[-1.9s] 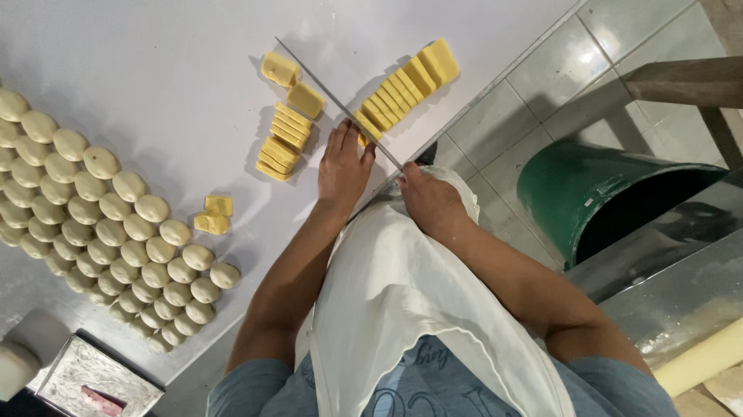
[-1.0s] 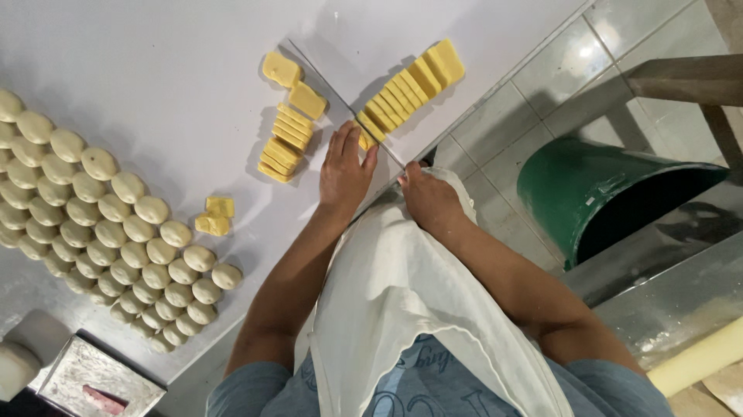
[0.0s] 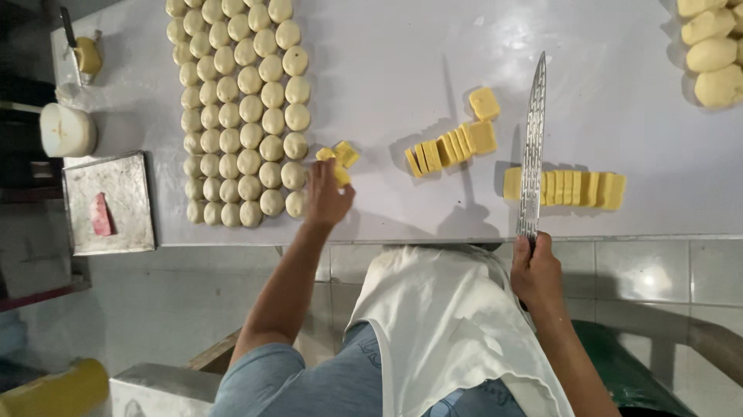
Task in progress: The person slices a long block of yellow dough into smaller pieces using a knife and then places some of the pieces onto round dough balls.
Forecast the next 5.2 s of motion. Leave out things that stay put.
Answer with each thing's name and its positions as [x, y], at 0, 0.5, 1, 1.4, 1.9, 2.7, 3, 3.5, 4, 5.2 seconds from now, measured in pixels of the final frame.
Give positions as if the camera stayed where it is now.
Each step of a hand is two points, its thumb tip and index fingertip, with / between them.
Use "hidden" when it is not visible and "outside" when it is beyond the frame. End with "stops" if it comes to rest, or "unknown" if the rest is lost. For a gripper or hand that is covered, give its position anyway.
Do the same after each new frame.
large knife with dark handle: [531, 183] [469, 144] [409, 156] [383, 175] [330, 174] [311, 143] stops
bunch of yellow dough chunks: [339, 156] [367, 149] [387, 150] [370, 160] [370, 152] [364, 138] [364, 141] [372, 161] [347, 157] [339, 147]
left hand: [346, 186]/[333, 156] [375, 161]/[372, 130] [399, 160]/[389, 132] [393, 170]/[373, 131] [377, 136]/[368, 141] [382, 134]/[376, 135] [377, 137]/[380, 140] [394, 149]/[396, 147] [373, 156]/[377, 148] [353, 138]/[356, 135]
right hand: [519, 237]/[527, 236] [492, 224]/[502, 230] [476, 229]/[488, 234] [474, 221]/[487, 226] [418, 192]/[424, 194] [386, 131]/[385, 137] [385, 135]/[392, 134] [390, 150]/[403, 142] [389, 146]/[387, 141] [383, 119]/[377, 123]

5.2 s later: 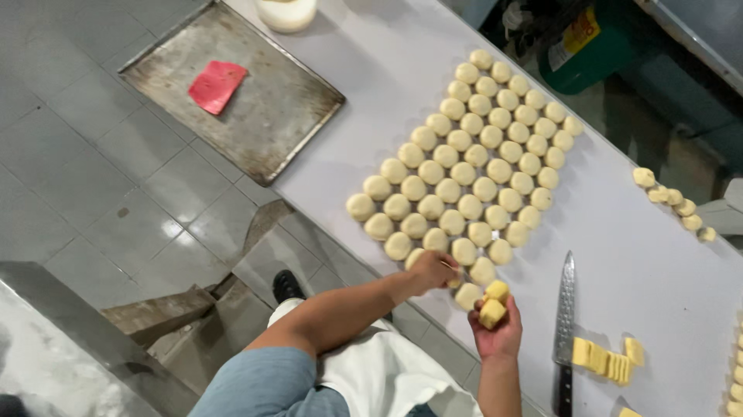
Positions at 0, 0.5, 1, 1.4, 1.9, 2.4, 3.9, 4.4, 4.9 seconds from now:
bunch of yellow dough chunks: [493, 305] [337, 208] [283, 86] [323, 11] outside outside outside outside hidden
left hand: [463, 275]/[460, 271] [350, 205]/[349, 205] [298, 129]/[300, 133] [321, 65]/[320, 62] [232, 125]/[234, 127] [228, 101]/[221, 99] [304, 235]/[302, 232] [424, 338]/[443, 315] [429, 321]/[443, 285]
right hand: [509, 299]/[496, 291] [372, 209]/[366, 205] [320, 122]/[316, 122] [357, 67]/[351, 68] outside/[428, 2] outside [336, 349]/[334, 357] [386, 405]/[387, 406] outside

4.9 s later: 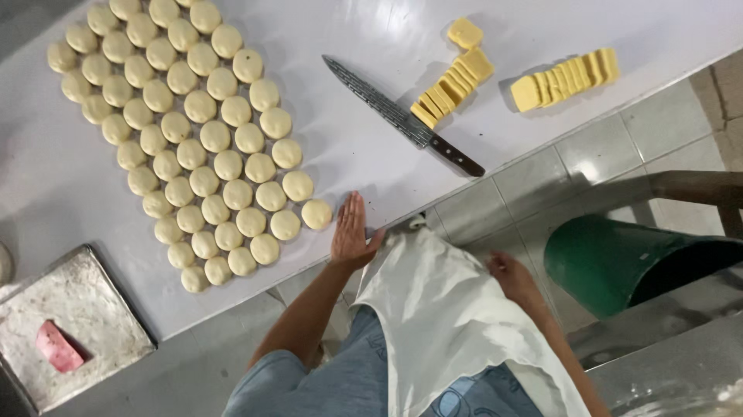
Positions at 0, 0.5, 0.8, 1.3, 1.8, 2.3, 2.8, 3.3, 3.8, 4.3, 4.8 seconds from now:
large knife with dark handle: [404, 120] [404, 120] [404, 120] [377, 151] [368, 180] [385, 184] [365, 172] [365, 169] [363, 171] stops
yellow dough slices: [425, 114] [425, 114] [425, 114] [425, 114] [425, 114] [368, 179] [373, 171] [373, 168] stops
left hand: [382, 229]/[356, 196] [350, 309]/[350, 311] [355, 210]/[321, 199] [363, 196]/[334, 180] [380, 204]/[375, 191] [391, 180]/[372, 156] [390, 179]/[372, 157] [389, 180]/[372, 158] [388, 184]/[371, 160] stops
right hand: [490, 265]/[492, 255] [497, 233]/[500, 220] [471, 220]/[466, 210] [421, 200]/[419, 163] [422, 204]/[423, 182] [435, 198]/[436, 177] [418, 203]/[404, 169] [417, 205]/[402, 173] [416, 204]/[401, 172] [419, 207]/[400, 176] [418, 209]/[399, 178]

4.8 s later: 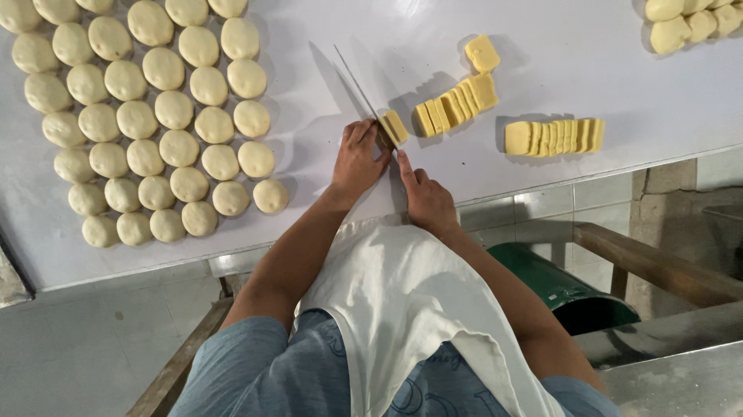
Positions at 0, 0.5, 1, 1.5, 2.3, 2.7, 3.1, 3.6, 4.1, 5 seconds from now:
large knife with dark handle: [383, 129] [380, 123] [400, 142] [398, 125] [393, 125] [394, 126] [440, 145] [587, 179] [571, 174] [424, 126]
yellow dough slices: [392, 129] [389, 128] [376, 139] [388, 128] [390, 127] [384, 133] [413, 133] [486, 23] outside outside
yellow dough slices: [426, 119] [426, 119] [426, 119] [426, 119] [426, 119] [426, 119] [426, 119] [426, 119] [426, 119] [403, 127]
left hand: [386, 151]/[377, 122] [381, 133]/[371, 119] [372, 127]/[385, 120] [387, 130]/[370, 125] [381, 128]/[366, 121] [389, 122]/[385, 117] [409, 126]/[423, 116] outside/[492, 6] [463, 79]/[448, 36] [411, 149]/[390, 98]
right hand: [413, 190]/[404, 152] [412, 189]/[408, 151] [415, 185]/[419, 145] [423, 184]/[418, 143] [423, 186]/[414, 143] [420, 190]/[419, 151] [454, 191]/[462, 149] [561, 216]/[600, 188] [551, 209]/[585, 181] [441, 185]/[448, 147]

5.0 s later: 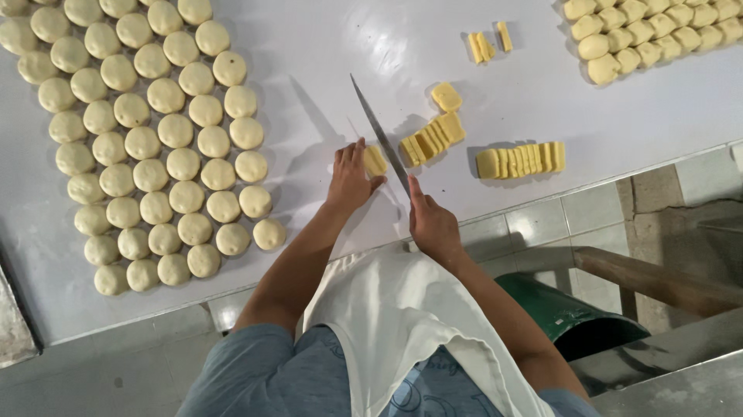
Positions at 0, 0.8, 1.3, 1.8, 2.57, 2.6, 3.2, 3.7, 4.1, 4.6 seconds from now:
large knife with dark handle: [394, 159] [372, 157] [372, 152] [367, 159] [360, 155] [357, 156] [381, 151] [376, 154] [380, 156] [424, 145]
yellow dough slices: [374, 161] [372, 157] [371, 156] [372, 154] [370, 153] [370, 153] [372, 153] [371, 152] [367, 155] [371, 146]
left hand: [385, 180]/[361, 138] [373, 176]/[361, 146] [371, 175]/[357, 146] [369, 174]/[356, 150] [356, 157]/[353, 149] [355, 156]/[359, 148] [366, 152]/[356, 158] [366, 154]/[354, 158] [363, 156]/[357, 158] [361, 141]/[361, 136]
right hand: [414, 209]/[415, 175] [401, 211]/[393, 175] [403, 209]/[394, 170] [400, 211]/[390, 176] [392, 210]/[385, 176] [390, 209]/[384, 176] [412, 206]/[403, 168] [411, 209]/[398, 170] [401, 201]/[400, 170] [430, 187]/[442, 152]

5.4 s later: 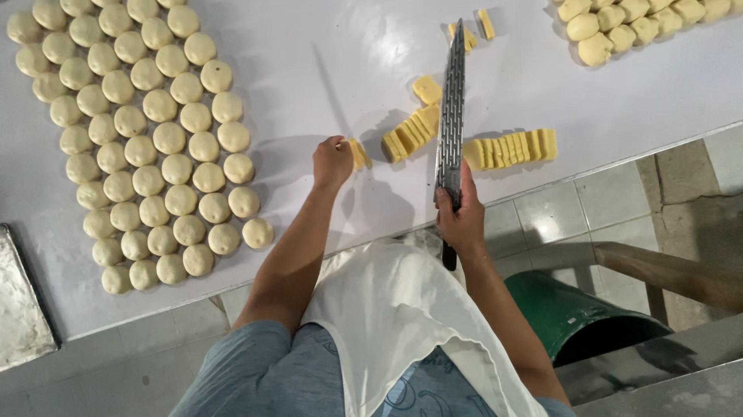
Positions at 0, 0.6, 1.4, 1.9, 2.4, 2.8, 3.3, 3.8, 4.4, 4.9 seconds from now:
large knife with dark handle: [449, 145] [504, 128] [562, 150] [477, 154] [385, 163] [363, 167] stops
yellow dough slices: [356, 153] [335, 159] [438, 53] stops
yellow dough slices: [396, 146] [396, 146] [396, 146] [380, 146] [353, 164] [349, 164] [347, 160] stops
left hand: [344, 141]/[342, 136] [332, 159]/[317, 160] [388, 86]/[369, 74] [386, 168]/[376, 130] [373, 179]/[348, 142] [363, 180]/[350, 152] [361, 181]/[348, 153] [362, 183]/[344, 153] [358, 179]/[345, 155] [355, 183]/[350, 164]
right hand: [441, 191]/[462, 159] [492, 180]/[519, 147] [543, 186]/[574, 161] [463, 206]/[490, 177] [409, 214]/[405, 180] [393, 215]/[382, 181] stops

